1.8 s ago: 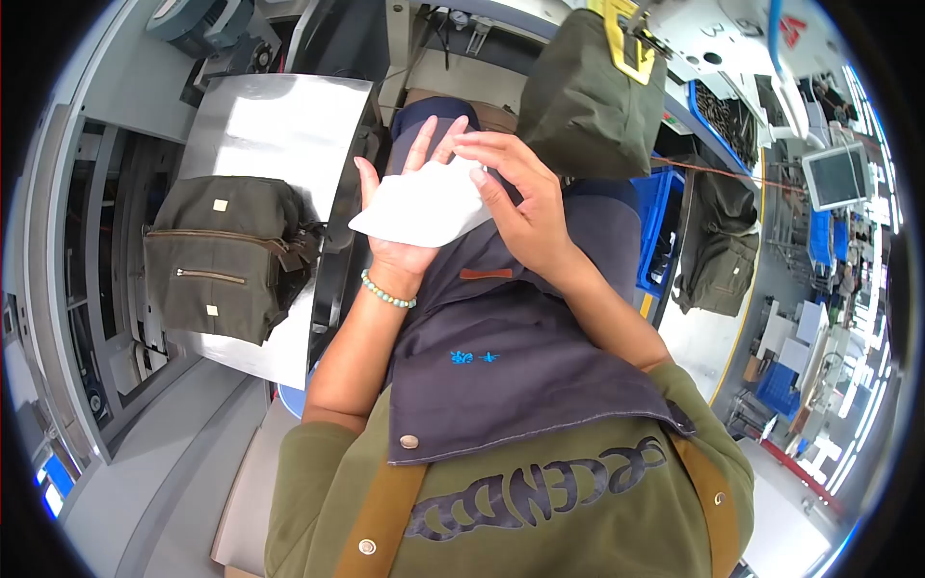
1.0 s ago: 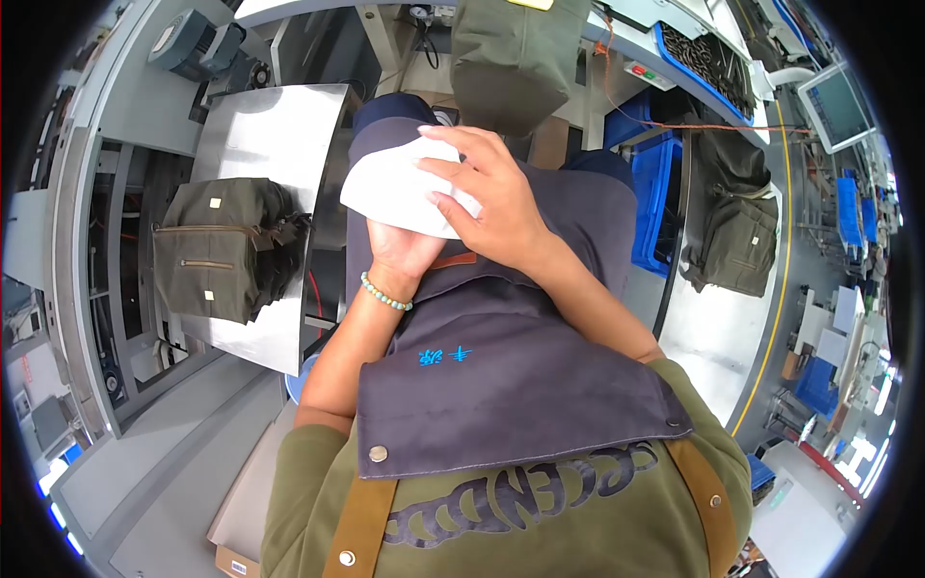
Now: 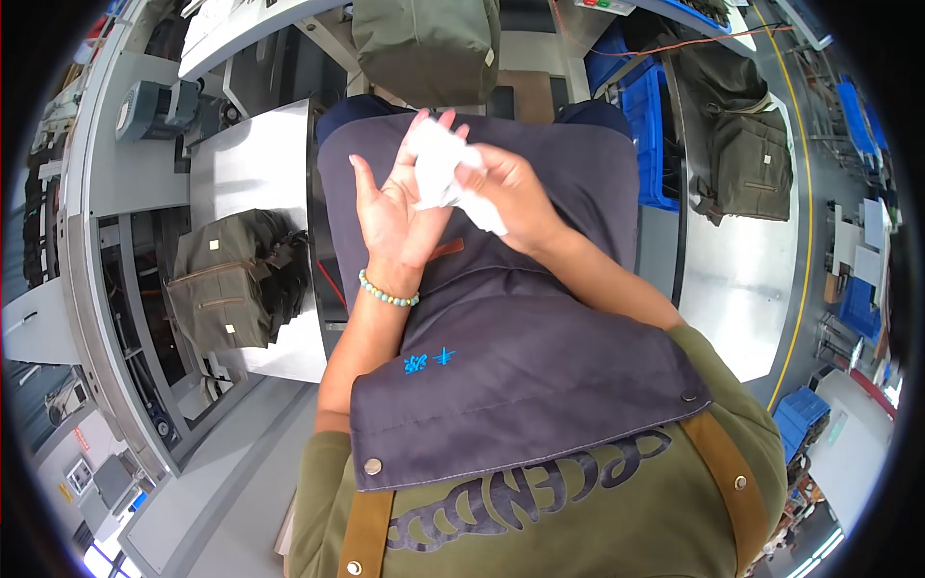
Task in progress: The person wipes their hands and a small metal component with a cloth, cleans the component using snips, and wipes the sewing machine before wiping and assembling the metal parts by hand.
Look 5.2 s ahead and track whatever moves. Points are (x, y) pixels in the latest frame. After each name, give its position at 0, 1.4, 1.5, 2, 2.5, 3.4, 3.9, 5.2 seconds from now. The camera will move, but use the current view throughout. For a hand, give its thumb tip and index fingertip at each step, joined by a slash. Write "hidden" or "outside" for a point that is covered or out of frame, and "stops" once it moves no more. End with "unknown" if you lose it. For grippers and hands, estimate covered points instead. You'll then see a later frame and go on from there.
white wiping cloth: (449, 172) (474, 189) (468, 192) (447, 226) (478, 210) (452, 186) (470, 169) (443, 166)
left hand: (347, 152)/(427, 114) (329, 151)/(408, 100) (334, 150)/(412, 103) (343, 152)/(413, 107) (333, 156)/(381, 113) (419, 150)/(488, 138) (440, 159)/(472, 141) (443, 158)/(450, 146)
right hand: (459, 167)/(439, 166) (471, 167)/(452, 168) (464, 163)/(454, 174) (426, 201)/(433, 230) (459, 190)/(461, 197) (446, 185)/(447, 177) (492, 142)/(455, 128) (472, 156)/(466, 126)

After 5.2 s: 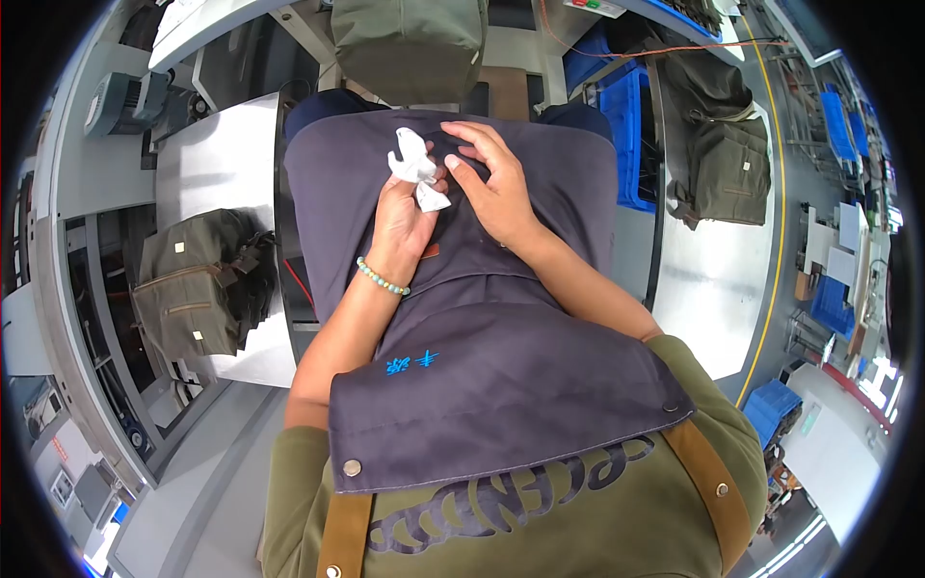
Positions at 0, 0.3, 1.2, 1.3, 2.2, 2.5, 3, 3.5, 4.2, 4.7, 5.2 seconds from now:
white wiping cloth: (418, 169) (427, 175) (430, 174) (433, 175) (447, 171) (442, 173) (444, 176) (430, 174) (434, 173) (442, 175) (431, 172)
small round metal component: hidden hidden (444, 182) (448, 180) (451, 149) (450, 147) (448, 161) (440, 175) (436, 168) (441, 172) (443, 167)
left hand: (419, 160)/(426, 147) (420, 165)/(431, 154) (413, 157)/(432, 133) (419, 159)/(433, 133) (433, 165)/(443, 137) (419, 156)/(433, 136) (434, 163)/(442, 145) (421, 164)/(429, 150) stops
right hand: (451, 161)/(446, 128) (429, 186)/(424, 152) (435, 190)/(434, 154) (438, 187)/(435, 152) (450, 158)/(448, 139) (450, 164)/(449, 131) (459, 167)/(440, 139) (444, 164)/(435, 149) (458, 148)/(449, 139) (457, 151)/(453, 147) (437, 174)/(437, 166)

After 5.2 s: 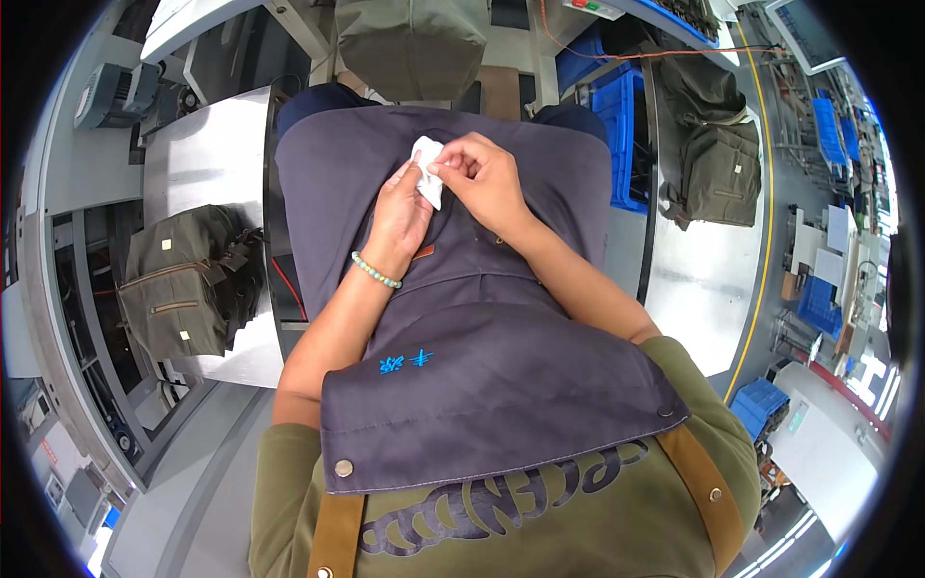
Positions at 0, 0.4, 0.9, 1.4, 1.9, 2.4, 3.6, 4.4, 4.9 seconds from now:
white wiping cloth: (428, 169) (435, 164) (439, 161) (435, 163) (446, 149) (440, 148) (433, 160) (443, 154) (432, 161)
left hand: (413, 159)/(430, 147) (425, 166)/(438, 149) (414, 154)/(429, 144) (422, 157)/(429, 150) (429, 153)/(433, 136) (422, 153)/(429, 139) (444, 171)/(425, 147) stops
right hand: (435, 171)/(434, 162) (435, 158)/(435, 150) (464, 138)/(445, 146) (441, 157)/(433, 155) (467, 135)/(451, 138) (470, 142)/(445, 131) (441, 165)/(441, 153) (465, 147)/(449, 136) (446, 156)/(439, 154)

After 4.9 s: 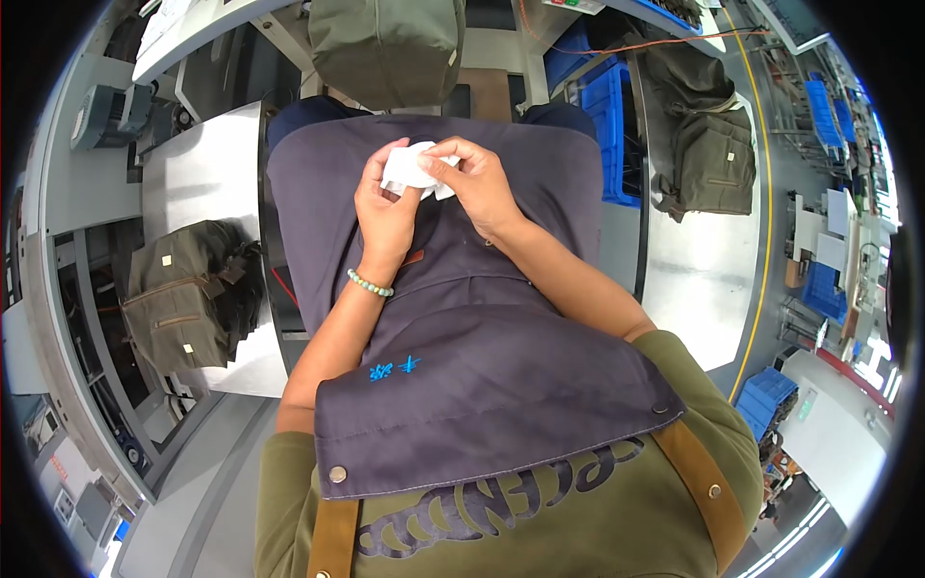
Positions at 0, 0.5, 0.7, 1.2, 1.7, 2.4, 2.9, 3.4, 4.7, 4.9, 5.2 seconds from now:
white wiping cloth: (413, 168) (419, 163) (419, 175) (430, 180) (444, 172) (452, 178) (431, 173) (430, 187) (415, 182) (436, 171) (437, 167)
small round metal component: hidden hidden hidden hidden (449, 155) (445, 155) (442, 155) hidden (421, 165) (415, 158) (416, 157)
left hand: (422, 173)/(406, 142) (414, 171)/(402, 141) (413, 170)/(406, 144) (403, 165)/(429, 171) (422, 172)/(423, 164) (454, 190)/(437, 184) (427, 170)/(413, 157) (445, 185)/(429, 163) (427, 174)/(415, 158) (427, 167)/(414, 149) (426, 168)/(416, 143)
right hand: (427, 161)/(420, 160) (444, 147)/(425, 139) (439, 167)/(418, 141) (438, 157)/(437, 153) (474, 137)/(424, 138) (452, 150)/(425, 142) (467, 135)/(424, 131) (434, 158)/(422, 156) (435, 158)/(421, 153) (449, 143)/(428, 140) (453, 140)/(427, 134)

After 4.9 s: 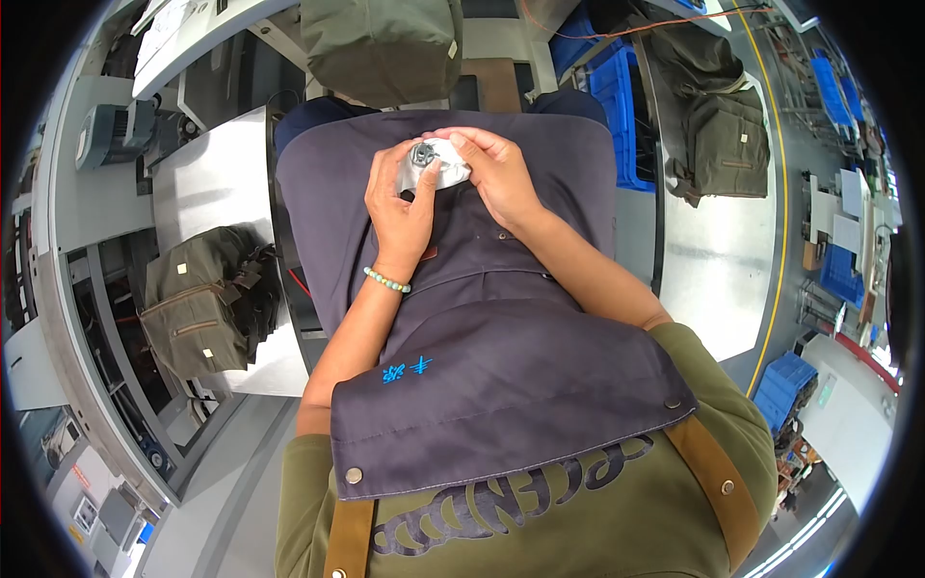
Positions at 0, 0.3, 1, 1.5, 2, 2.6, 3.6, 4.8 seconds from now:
white wiping cloth: (444, 166) (445, 162) (424, 160) (424, 156) (448, 148) (433, 181) (435, 187) (416, 150)
small round metal component: (422, 155) (423, 154) hidden hidden (414, 155) hidden (425, 171) (408, 137)
left hand: (435, 163)/(420, 145) (434, 164)/(422, 140) (421, 171)/(407, 146) (403, 163)/(388, 139) (427, 162)/(411, 142) (430, 179)/(422, 162) (430, 181)/(416, 160) (419, 129)/(417, 108)
right hand: (455, 138)/(433, 136) (460, 134)/(433, 130) (442, 158)/(432, 150) (450, 152)/(452, 149) (465, 135)/(460, 138) (427, 160)/(410, 155) (435, 155)/(407, 145) (468, 83)/(461, 82)

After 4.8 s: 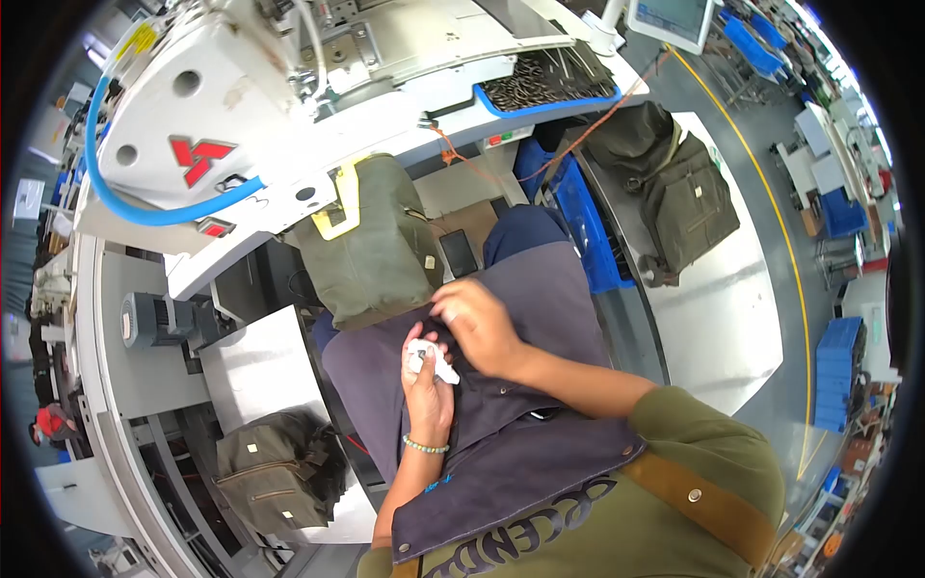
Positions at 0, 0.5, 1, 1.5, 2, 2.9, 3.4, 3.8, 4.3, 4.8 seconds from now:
white wiping cloth: (429, 363) (408, 374) (413, 357) (442, 349) (438, 364) (439, 373) (443, 370) (442, 361) (449, 361) (450, 369)
small round metal component: (421, 354) (410, 355) (401, 356) (424, 359) (418, 363) (422, 368) (429, 371) (430, 371) (435, 370) (445, 366)
metal snips with orange cord: (431, 123) (475, 167) (516, 212) (432, 386) (428, 384) (437, 390) (440, 387) (443, 386) (450, 387) (453, 385)
left hand: (426, 349)/(420, 326) (385, 347)/(405, 365) (410, 354)/(403, 332) (411, 348)/(434, 346) (400, 351)/(424, 351) (402, 356)/(428, 356) (419, 360)/(430, 358) (422, 361)/(428, 347) (426, 358)/(433, 352) (430, 356)/(443, 349)
right hand: (449, 314)/(444, 312) (417, 135)/(411, 130) (527, 224)/(514, 174) (455, 398)/(413, 366) (444, 385)/(423, 361) (447, 391)/(438, 370) (447, 388)/(442, 371) stops

